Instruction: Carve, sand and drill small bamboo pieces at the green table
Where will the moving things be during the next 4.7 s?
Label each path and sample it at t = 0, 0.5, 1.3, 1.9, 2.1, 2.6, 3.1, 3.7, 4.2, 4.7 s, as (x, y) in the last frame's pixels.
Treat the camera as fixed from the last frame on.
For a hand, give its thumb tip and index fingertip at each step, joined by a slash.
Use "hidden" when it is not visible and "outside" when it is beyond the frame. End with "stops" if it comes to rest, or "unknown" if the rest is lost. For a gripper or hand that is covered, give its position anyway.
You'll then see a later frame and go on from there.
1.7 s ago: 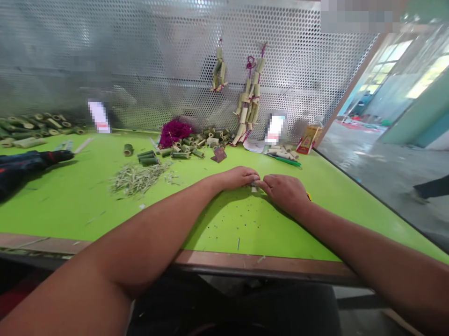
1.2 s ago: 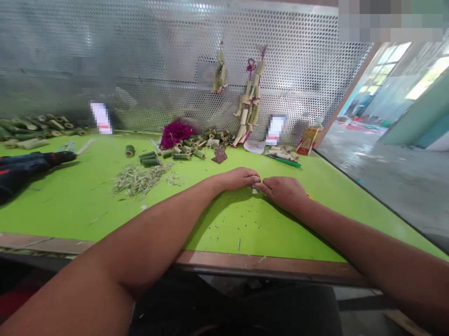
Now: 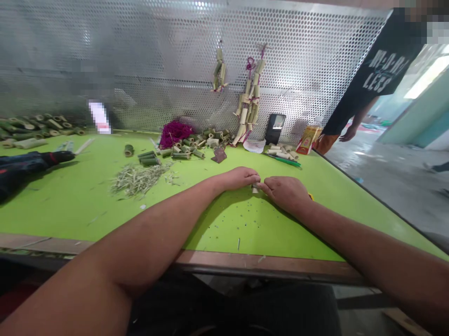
yellow and black utility knife: (311, 197) (311, 197) (308, 197) (269, 177) (279, 181) (307, 193) stops
left hand: (261, 180)/(258, 186) (261, 178)/(256, 185) (261, 178)/(253, 184) (254, 186)/(254, 181) (253, 183)/(255, 180) (258, 179)/(260, 180) stops
right hand: (259, 185)/(268, 191) (259, 183)/(269, 190) (255, 193)/(264, 197) (269, 173)/(277, 186) (265, 182)/(273, 190) (258, 183)/(264, 187) (254, 183)/(258, 183) (258, 180)/(265, 185) (256, 182)/(264, 186) (255, 186)/(262, 190)

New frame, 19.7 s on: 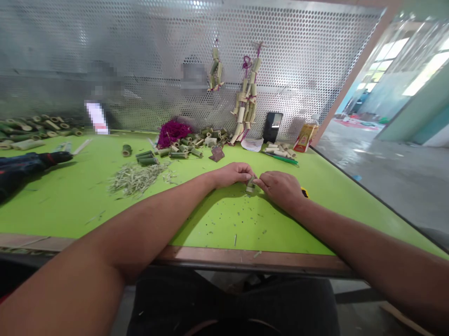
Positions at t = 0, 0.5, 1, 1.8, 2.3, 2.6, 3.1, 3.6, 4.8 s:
right hand: (255, 180)/(263, 186) (250, 189)/(259, 192) (259, 175)/(266, 183) (253, 183)/(262, 189) (256, 176)/(265, 184) (249, 191)/(259, 194) (256, 176)/(265, 184) stops

